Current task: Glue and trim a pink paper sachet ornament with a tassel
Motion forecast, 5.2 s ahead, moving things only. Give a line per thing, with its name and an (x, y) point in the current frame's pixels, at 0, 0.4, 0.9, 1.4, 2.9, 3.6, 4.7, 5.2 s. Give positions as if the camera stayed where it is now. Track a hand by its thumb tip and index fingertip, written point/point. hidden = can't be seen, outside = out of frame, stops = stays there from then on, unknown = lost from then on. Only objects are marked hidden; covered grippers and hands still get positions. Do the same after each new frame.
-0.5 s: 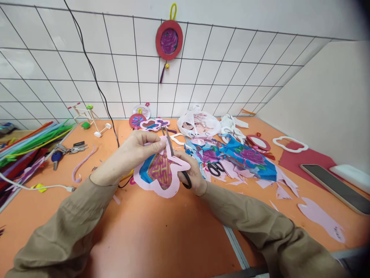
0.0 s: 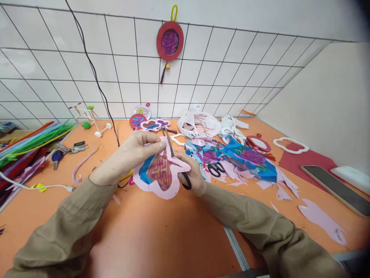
pink paper sachet ornament with purple tassel: (158, 171) (157, 171) (157, 171) (158, 172) (141, 175) (138, 174) (143, 184) (142, 200)
black-handled scissors: (175, 158) (173, 158) (173, 159) (174, 159) (170, 163) (170, 151) (171, 177) (171, 188)
left hand: (169, 145)/(162, 157) (168, 150)/(158, 158) (168, 150)/(160, 159) (170, 152)/(161, 161) (161, 154)/(148, 166) (155, 155)/(148, 165) (163, 165)/(153, 171) (164, 181)/(149, 186)
right hand: (174, 174)/(169, 165) (173, 176)/(168, 166) (173, 178)/(168, 166) (172, 179)/(168, 165) (169, 182)/(166, 170) (165, 164)/(167, 153) (167, 183)/(167, 176) (171, 188)/(159, 186)

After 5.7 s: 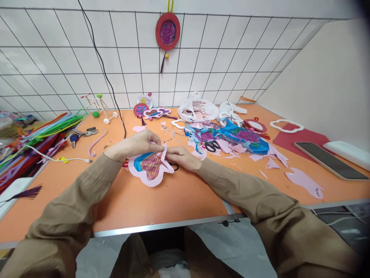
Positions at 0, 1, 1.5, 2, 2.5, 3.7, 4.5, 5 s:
pink paper sachet ornament with purple tassel: (150, 164) (157, 153) (159, 159) (157, 172) (159, 178) (160, 170) stops
black-handled scissors: (172, 165) (165, 154) stops
right hand: (164, 156)/(163, 164) (165, 155)/(171, 158) (169, 155)/(169, 158) (166, 159)/(168, 160) (165, 162)/(168, 165) (162, 153)/(168, 160) (158, 158)/(163, 163) (160, 155)/(166, 162)

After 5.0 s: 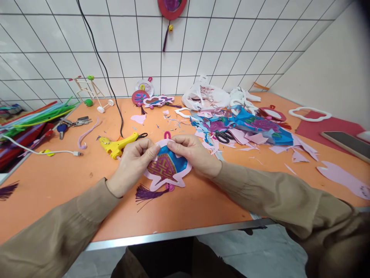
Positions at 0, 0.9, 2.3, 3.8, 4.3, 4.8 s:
pink paper sachet ornament with purple tassel: (166, 164) (161, 150) (157, 141) (159, 170) (158, 184) (158, 186)
left hand: (162, 144)/(153, 158) (147, 132)/(158, 144) (148, 136)/(155, 144) (157, 149)/(161, 152) (163, 157)/(155, 170) (167, 154)/(157, 167)
right hand: (164, 143)/(170, 153) (172, 137)/(179, 148) (172, 142)/(176, 151) (169, 162)/(174, 164) (167, 171)/(173, 174) (164, 170)/(170, 174)

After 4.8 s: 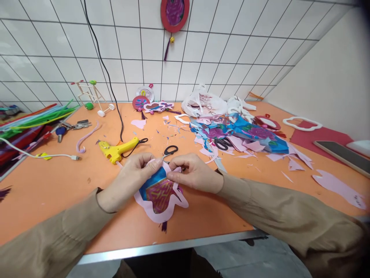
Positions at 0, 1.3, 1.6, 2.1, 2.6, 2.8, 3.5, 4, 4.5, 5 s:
pink paper sachet ornament with purple tassel: (159, 192) (161, 186) (160, 171) (155, 162) (152, 157) (151, 158) (151, 161) (149, 162) stops
black-handled scissors: (165, 154) (169, 149) (167, 141) (173, 143) (178, 149) (173, 152) (171, 154) stops
left hand: (169, 160)/(157, 173) (167, 165)/(161, 169) (165, 152)/(158, 157) (162, 145)/(157, 150) (157, 140)/(150, 149) (159, 143)/(158, 148) (157, 146)/(162, 148) (157, 148)/(159, 150) stops
right hand: (165, 176)/(171, 180) (178, 160)/(171, 148) (169, 153)/(165, 140) (178, 155)/(169, 150) (176, 163)/(175, 150) (172, 163)/(172, 155) (172, 164)/(170, 157) (171, 169)/(169, 159) stops

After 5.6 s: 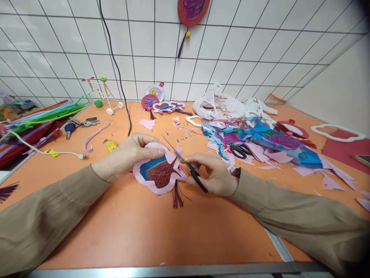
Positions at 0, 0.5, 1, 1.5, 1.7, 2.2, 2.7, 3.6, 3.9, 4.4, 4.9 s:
pink paper sachet ornament with purple tassel: (157, 170) (160, 173) (164, 177) (160, 173) (161, 173) (161, 174) (161, 175) (156, 176) (156, 173) (162, 168) (166, 169)
black-handled scissors: (185, 162) (194, 148) (186, 154) (183, 165) (183, 165) (183, 165) (182, 165) (183, 166) (186, 149) (184, 147) (188, 151)
left hand: (169, 152)/(166, 157) (166, 151)/(160, 156) (170, 155)/(163, 159) (167, 151)/(164, 157) (168, 153)/(165, 158) (166, 153)/(162, 161) (166, 152)/(161, 161) (167, 156)/(164, 160) (166, 152)/(158, 158) (167, 140)/(162, 153) (171, 135)/(165, 148)
right hand: (183, 180)/(182, 166) (192, 159)/(187, 150) (182, 167)/(181, 158) (182, 179)/(178, 170) (181, 178)/(178, 170) (180, 178)/(179, 172) (178, 177)/(177, 171) (181, 179)/(179, 171) (181, 162)/(180, 151) (179, 158)/(183, 147) (188, 154)/(187, 150)

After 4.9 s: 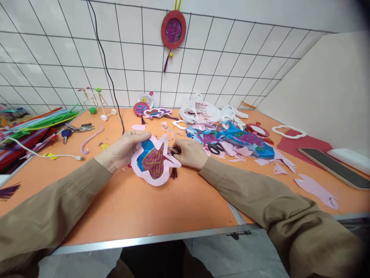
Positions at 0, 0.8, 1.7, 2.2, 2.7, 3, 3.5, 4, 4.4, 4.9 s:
pink paper sachet ornament with purple tassel: (153, 161) (151, 162) (150, 161) (150, 161) (150, 155) (154, 160) (162, 162) (159, 168) (157, 167) (158, 177)
black-handled scissors: (174, 151) (159, 147) (159, 147) (159, 147) (159, 147) (159, 147) (159, 147) (159, 147) (159, 147) (165, 153)
left hand: (156, 136)/(151, 145) (149, 141)/(145, 149) (147, 141)/(145, 151) (149, 142)/(147, 151) (145, 138)/(142, 148) (149, 142)/(146, 152) (157, 154)/(161, 153) (161, 156)/(159, 161) (157, 153)/(155, 159) (162, 162)/(161, 165)
right hand: (174, 153)/(173, 149) (168, 159)/(164, 159) (171, 156)/(163, 153) (175, 153)/(164, 149) (174, 168)/(165, 165) (169, 156)/(164, 157) (175, 157)/(175, 162) (171, 162)/(172, 167) (172, 151)/(169, 150) (168, 157)/(168, 159)

